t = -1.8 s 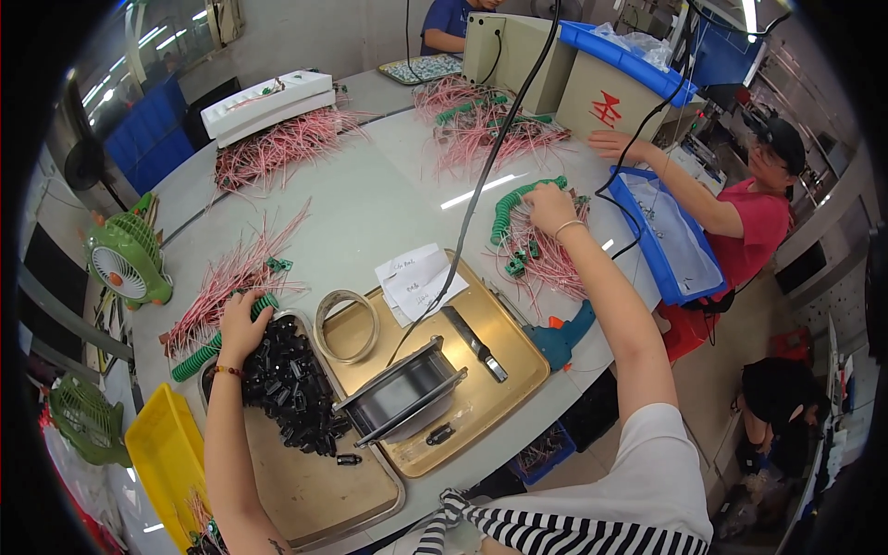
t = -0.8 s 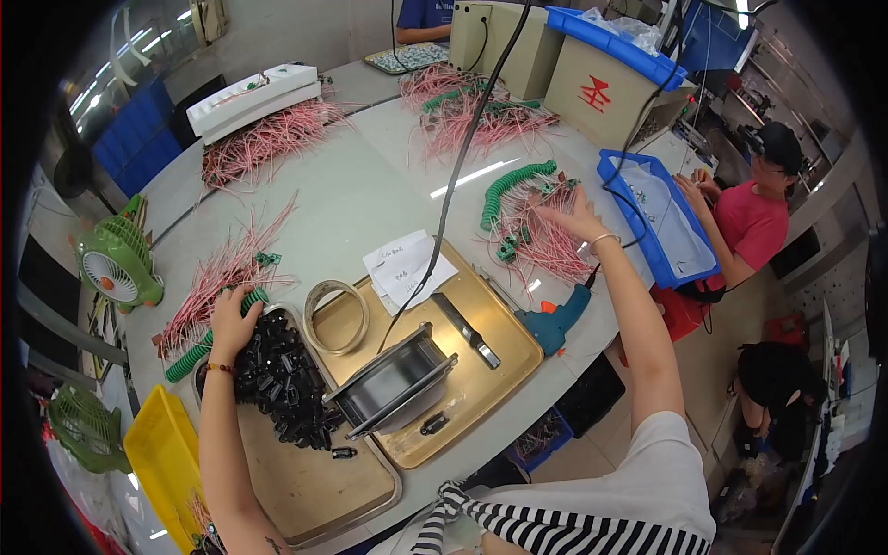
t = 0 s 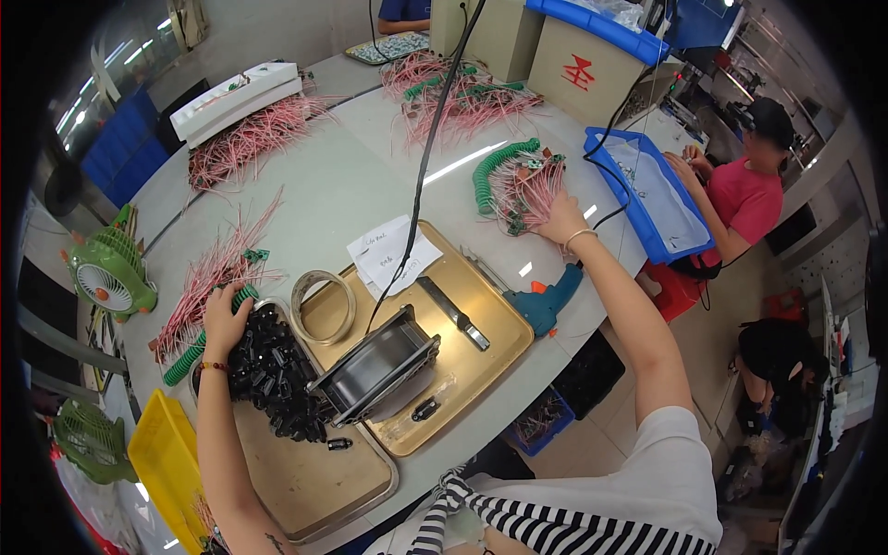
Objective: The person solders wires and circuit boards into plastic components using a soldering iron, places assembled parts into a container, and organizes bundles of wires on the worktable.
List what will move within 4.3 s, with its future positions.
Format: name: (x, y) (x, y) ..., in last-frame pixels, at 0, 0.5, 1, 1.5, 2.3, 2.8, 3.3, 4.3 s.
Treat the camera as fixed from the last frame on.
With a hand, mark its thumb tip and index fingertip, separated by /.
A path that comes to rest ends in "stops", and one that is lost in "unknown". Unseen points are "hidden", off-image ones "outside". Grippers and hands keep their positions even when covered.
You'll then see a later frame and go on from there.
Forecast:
bundle of pink-wired circuit boards on a green coil: (519, 186) (514, 168) (481, 166) (403, 169) (327, 195) (337, 199) (321, 223) (300, 231)
left hand: (247, 301)/(239, 287) (249, 301)/(240, 287) (252, 301)/(242, 287) (255, 298)/(245, 285) (260, 281)/(249, 284) (258, 266)/(258, 246) (270, 257)/(275, 228) (274, 287)/(256, 286)
right hand: (530, 225)/(558, 193) (544, 176)/(550, 185) (491, 164)/(495, 171) (411, 159)/(414, 163) (353, 156)/(351, 150) (361, 149)/(360, 146) (334, 167)/(333, 168) (304, 163)/(298, 164)

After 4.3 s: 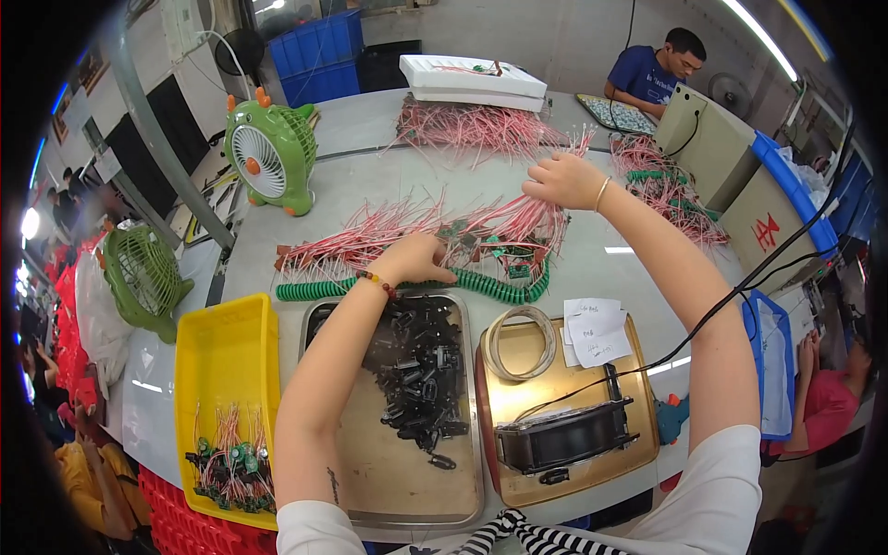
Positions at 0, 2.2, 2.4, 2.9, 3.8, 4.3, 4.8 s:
bundle of pink-wired circuit boards on a green coil: (506, 247) (517, 222) stops
left hand: (451, 280)/(430, 267) (296, 412)/(298, 399) (306, 537)/(310, 534) outside (374, 544)/(374, 540) outside (404, 552)/(408, 549)
right hand: (541, 189)/(537, 187) (648, 530)/(644, 527) (677, 467)/(674, 466) (776, 294)/(786, 278) (659, 482)/(668, 484) (722, 388)/(706, 376) (671, 501)/(680, 499)

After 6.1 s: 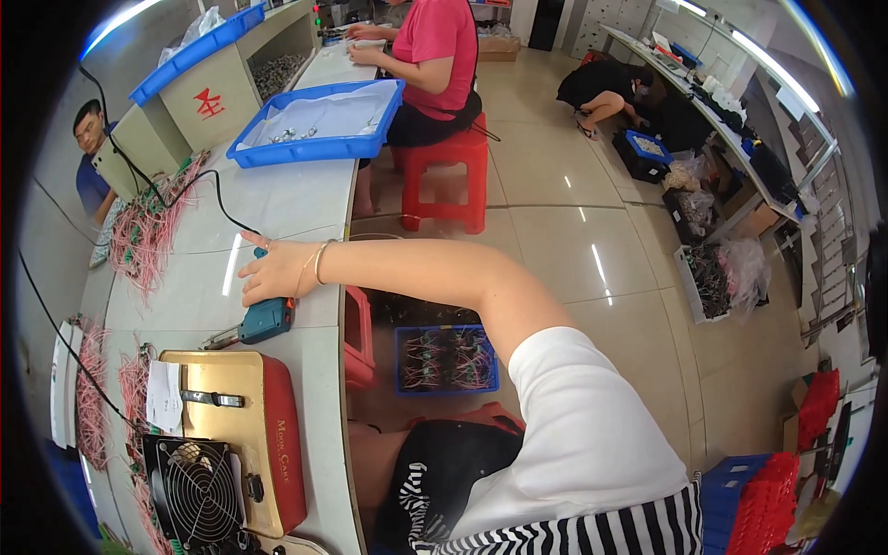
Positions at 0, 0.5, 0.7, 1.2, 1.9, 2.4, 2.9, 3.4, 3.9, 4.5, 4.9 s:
teal soldering gun: (265, 314) (277, 287) (327, 232) (375, 472) (368, 539) (349, 489) (332, 469) (355, 435) (356, 441) (350, 453) (363, 452)
right hand: (279, 294)/(250, 309) (307, 287)/(275, 270) (363, 245)/(342, 217) (442, 396)/(402, 360) (410, 450)/(378, 413) (408, 439)/(380, 397) (395, 434)/(374, 394) (410, 413)/(392, 374) (410, 417)/(386, 377) (410, 422)/(384, 386) (422, 426)/(396, 389)

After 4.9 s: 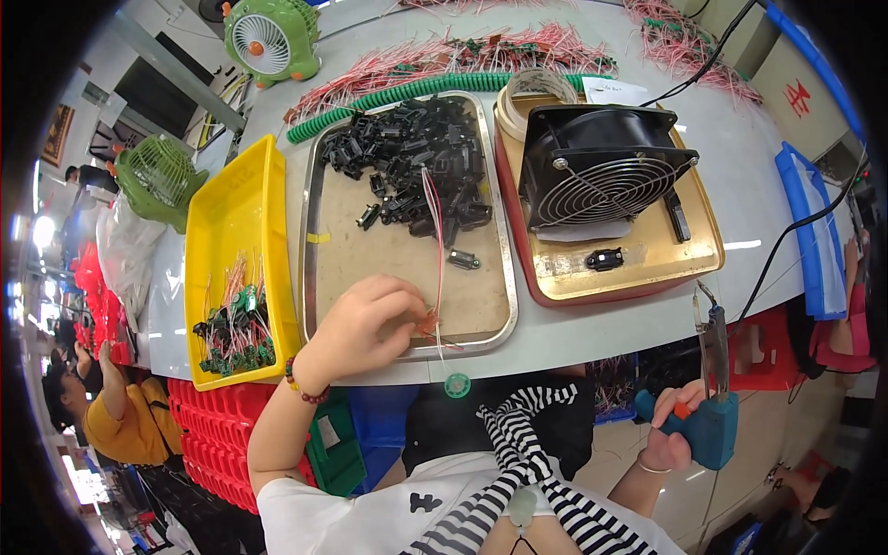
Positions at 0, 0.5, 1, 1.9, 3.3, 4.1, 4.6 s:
teal soldering gun: (709, 425) (706, 420) (713, 418) (693, 415) (666, 422) (677, 425) hidden
small circuit board with red and white wires: (429, 322) (424, 317) (473, 305) (586, 276) hidden (585, 278) hidden
left hand: (410, 330)/(417, 319) (418, 341)/(413, 333) (384, 370)/(382, 387) (576, 268)/(585, 256) unknown
right hand: (675, 438)/(694, 403) (673, 436)/(691, 398) (673, 432)/(692, 392) (653, 424)/(670, 381) (621, 425)/(628, 406) (635, 435)/(652, 389) unknown

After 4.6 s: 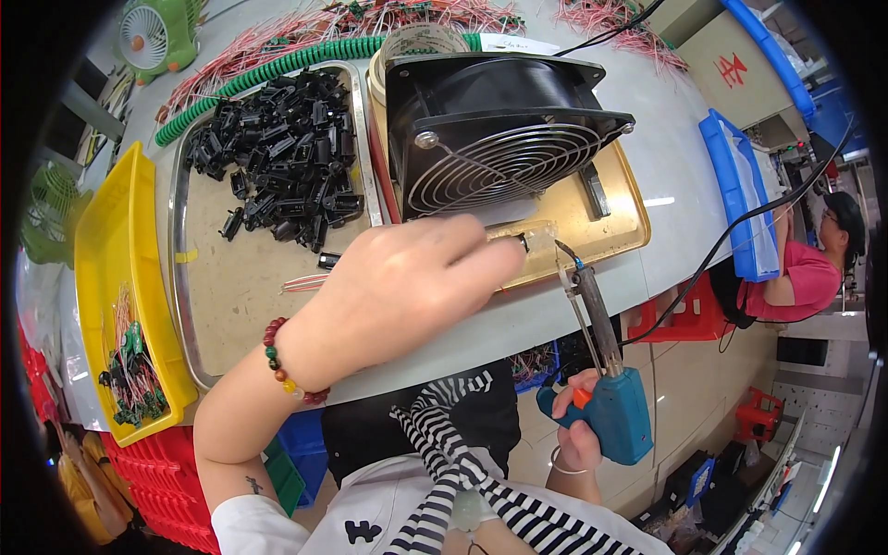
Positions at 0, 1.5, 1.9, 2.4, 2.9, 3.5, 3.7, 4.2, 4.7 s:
teal soldering gun: hidden (599, 411) (597, 410) (618, 419) (624, 418) (642, 404) (650, 397) (631, 393) (632, 397)
small circuit board with red and white wires: hidden (452, 225) (453, 225) (453, 224) (456, 231) (329, 258) (274, 272) (74, 309) (142, 345)
black plastic socket: (519, 243) (519, 243) (519, 243) (519, 243) (519, 243) (212, 253) (147, 262) (68, 278) hidden
left hand: (472, 271)/(482, 254) (455, 274)/(460, 271) (457, 274)/(458, 271) (456, 271)/(458, 268) (468, 277)/(460, 269) (490, 316)/(454, 308) (266, 316)/(242, 301) (72, 300)/(73, 299) (170, 379)/(173, 386)

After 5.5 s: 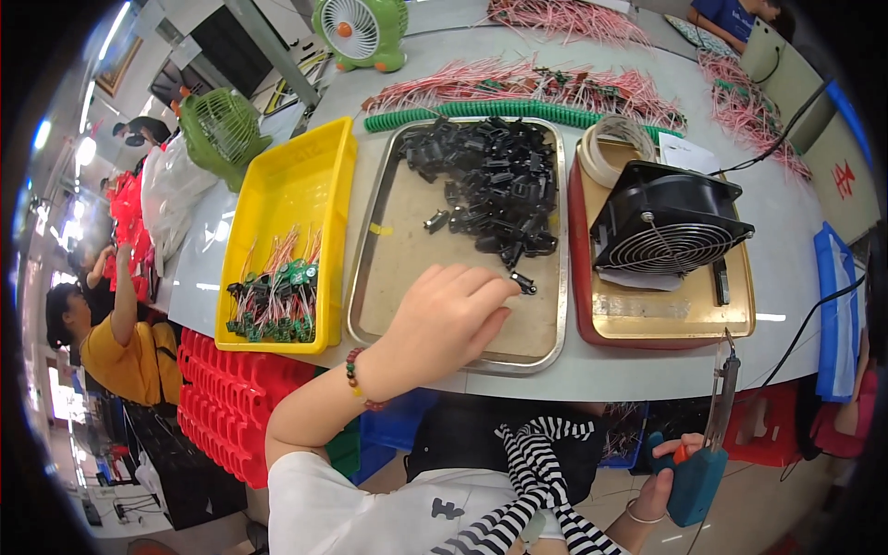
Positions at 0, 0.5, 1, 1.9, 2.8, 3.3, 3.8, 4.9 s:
black plastic socket: (523, 283) (530, 303) (619, 307) (611, 308) stops
black plastic socket: hidden hidden hidden (490, 244) (555, 300) (648, 305) stops
left hand: (500, 313)/(513, 290) (526, 313)/(526, 297) (605, 315)/(611, 300) (493, 259)/(490, 245) (546, 310)/(555, 295) (634, 313)/(642, 300) (604, 325)/(625, 304) (339, 89)/(335, 101)
right hand: (666, 470)/(693, 441) (669, 477)/(683, 445) (660, 480)/(678, 455) (671, 477)/(688, 448) stops

